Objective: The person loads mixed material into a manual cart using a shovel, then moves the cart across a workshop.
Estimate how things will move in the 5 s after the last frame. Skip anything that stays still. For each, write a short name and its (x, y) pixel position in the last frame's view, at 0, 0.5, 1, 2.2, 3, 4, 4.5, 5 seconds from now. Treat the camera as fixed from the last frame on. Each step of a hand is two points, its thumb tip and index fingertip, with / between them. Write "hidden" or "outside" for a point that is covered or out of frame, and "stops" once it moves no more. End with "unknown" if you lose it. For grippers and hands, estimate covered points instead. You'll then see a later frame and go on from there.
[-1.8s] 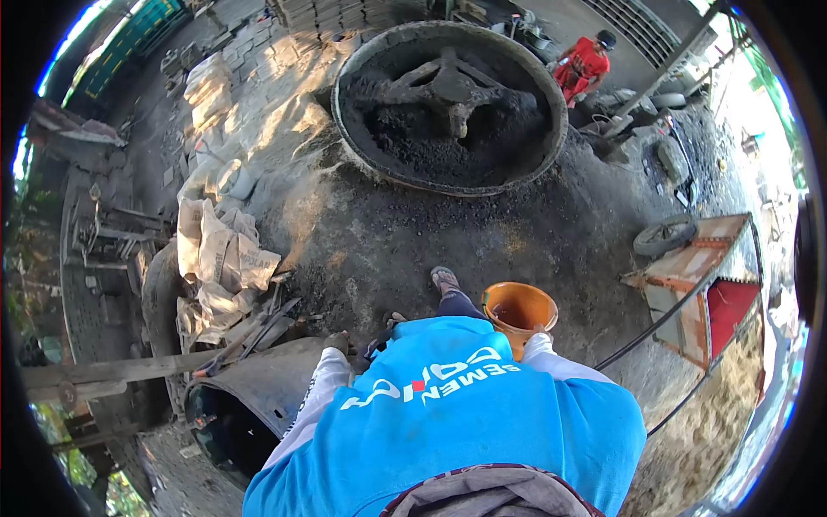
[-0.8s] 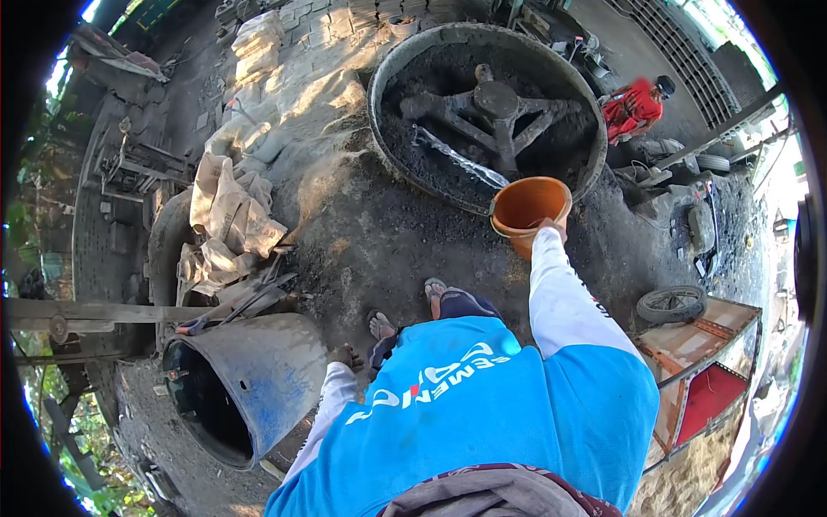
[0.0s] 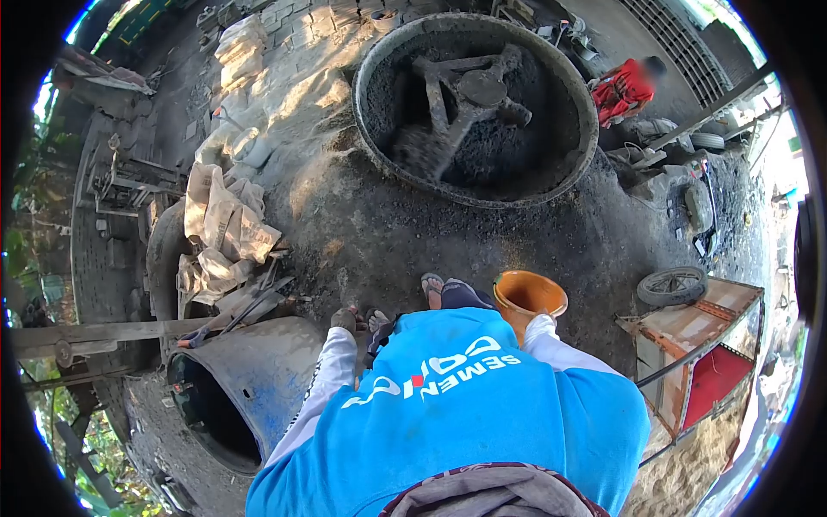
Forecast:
orange plastic bucket: (529, 301) (454, 221) (356, 244) (480, 188) (462, 254) (480, 267) (480, 299) (450, 305)
left hand: (352, 305)/(356, 308) (381, 269)/(387, 275) (342, 286)/(342, 283) (317, 344)/(324, 349) (346, 354)/(351, 359) (334, 357)/(338, 360) (324, 381)/(329, 382) (315, 405)/(321, 405)
right hand: (544, 311)/(541, 310) (479, 239)/(487, 247) (401, 259)/(411, 250) (495, 186)/(497, 186) (466, 254)/(473, 251) (489, 276)/(498, 271) (491, 301)/(493, 300) (447, 303)/(452, 301)

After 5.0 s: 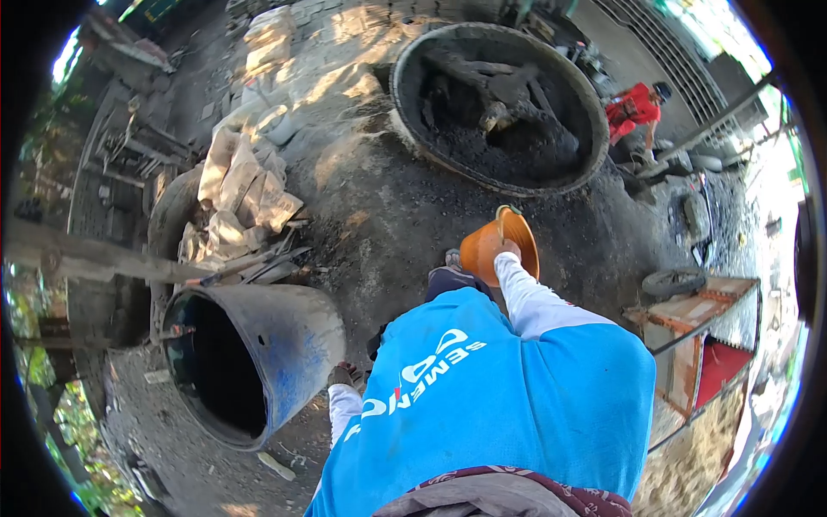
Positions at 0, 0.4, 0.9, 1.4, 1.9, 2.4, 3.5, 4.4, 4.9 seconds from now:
orange plastic bucket: (498, 249) (282, 233) (130, 303) (145, 342) hidden hidden hidden hidden hidden
left hand: (341, 359)/(347, 361) (372, 414)/(378, 412) (409, 410)/(415, 403) (445, 382)/(447, 376) (545, 346)/(540, 342) (529, 297)/(526, 293) (654, 219)/(652, 223) (684, 178)/(681, 180) (709, 196)/(707, 197)
right hand: (495, 245)/(499, 246) (309, 236)/(308, 230) (150, 310)/(150, 310) (183, 358)/(170, 357) (372, 386)/(368, 384) (511, 455)/(510, 456) (685, 295)/(683, 301) (702, 269)/(701, 276) (708, 264)/(706, 267)

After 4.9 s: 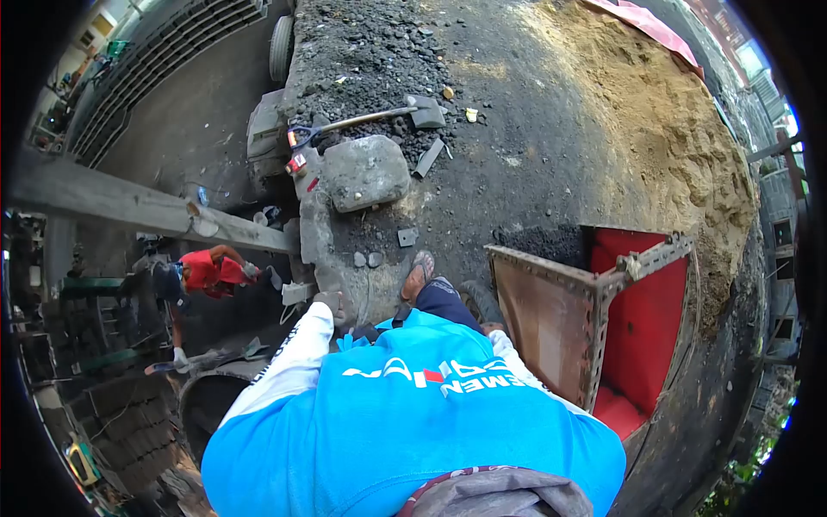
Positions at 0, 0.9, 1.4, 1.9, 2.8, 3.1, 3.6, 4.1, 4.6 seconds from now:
shovel with blue D-grip: (368, 119) (368, 119) (360, 130) (372, 104) (455, 169) (502, 120) (627, 196) (567, 318) (605, 451)
left hand: (339, 293)/(340, 296) (302, 131)/(302, 136) (292, 130)/(286, 135) (312, 92)/(311, 92) (476, 146)/(463, 129) (453, 211)/(441, 187) (478, 377)/(480, 350) (621, 471)/(625, 464) (630, 514)/(631, 509)
right hand: (478, 326)/(482, 327) (473, 235)/(471, 239) (409, 163)/(411, 171) (407, 161)/(407, 167) (492, 136)/(485, 144) (528, 96)/(525, 102) (629, 277)/(647, 271) (578, 485)/(600, 479) outside

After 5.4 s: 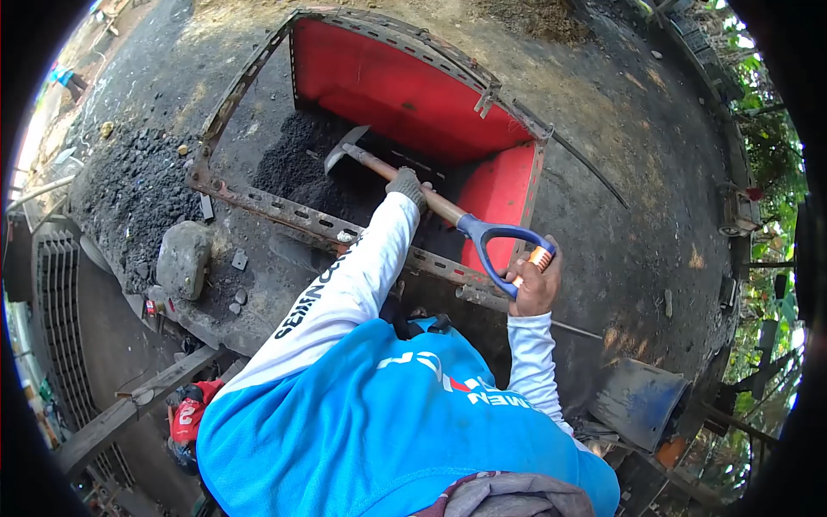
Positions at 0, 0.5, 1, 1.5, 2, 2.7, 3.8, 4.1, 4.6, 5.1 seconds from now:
shovel with blue D-grip: (433, 200) (424, 187) (368, 176) (344, 180) (385, 159) (492, 207) (353, 164) stops
orange and red two-wheeled handcart: (381, 155) (381, 155) (381, 155) (381, 155) (381, 155) (381, 155) (455, 221) (563, 300) (648, 275) (625, 225)
left hand: (409, 167)/(411, 174) (396, 156)/(396, 165) (346, 154)/(343, 161) (334, 152)/(326, 159) (361, 142)/(362, 143) (511, 242)/(515, 241) (592, 402)/(589, 394) (611, 375)/(612, 363) (633, 358)/(633, 347) (621, 360)/(620, 350)
right hand: (529, 263)/(550, 238) (534, 245)/(551, 213) (461, 197)/(473, 182) (442, 176)/(447, 173) (507, 163)/(511, 159) (607, 252)/(591, 251) (565, 311)/(564, 321) (579, 337)/(575, 349) (659, 253)/(653, 255) (653, 170)/(650, 164)

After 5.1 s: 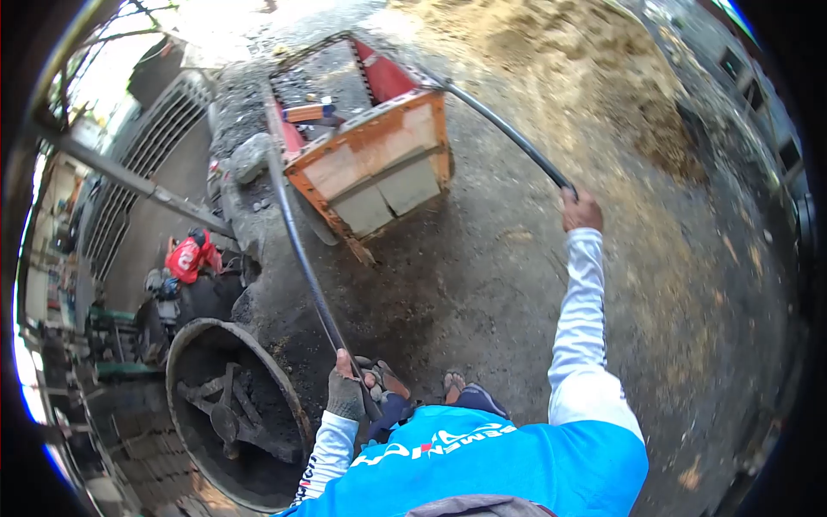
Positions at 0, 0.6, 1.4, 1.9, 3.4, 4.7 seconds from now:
orange and red two-wheeled handcart: (362, 142) (340, 114) (333, 75) (352, 44) outside outside
left hand: (337, 351)/(365, 362) (227, 281)/(243, 298) (209, 163)/(211, 175) (262, 91)/(265, 101) outside outside
right hand: (565, 190)/(574, 191) (451, 182)/(446, 181) (320, 93)/(324, 95) (368, 41)/(370, 44) outside outside

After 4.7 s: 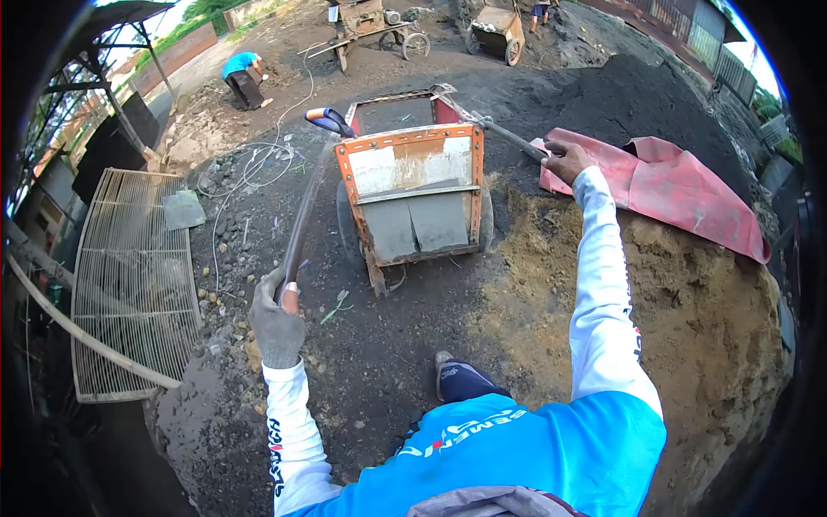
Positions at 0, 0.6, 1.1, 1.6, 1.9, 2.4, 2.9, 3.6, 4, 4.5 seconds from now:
orange and red two-wheeled handcart: (411, 181) (386, 70) (326, 63) (297, 63) (288, 65) (294, 90) (297, 105) (312, 101) (319, 90) (354, 71)
left hand: (290, 285)/(282, 272) (257, 82)/(258, 87) (264, 65)/(266, 67) (269, 64)/(271, 64) (258, 76)/(261, 77) (240, 125)/(242, 130) (225, 164)/(225, 171) (226, 165)/(224, 177) (251, 152)/(248, 162) (298, 116)/(293, 125)
right hand: (548, 159)/(548, 145) (404, 50)/(406, 51) (322, 55)/(324, 54) (299, 62)/(305, 60) (286, 75)/(291, 74) (258, 138)/(273, 144) (261, 172)/(274, 178) (278, 165)/(282, 171) (310, 150)/(312, 157) (370, 124)/(375, 130)

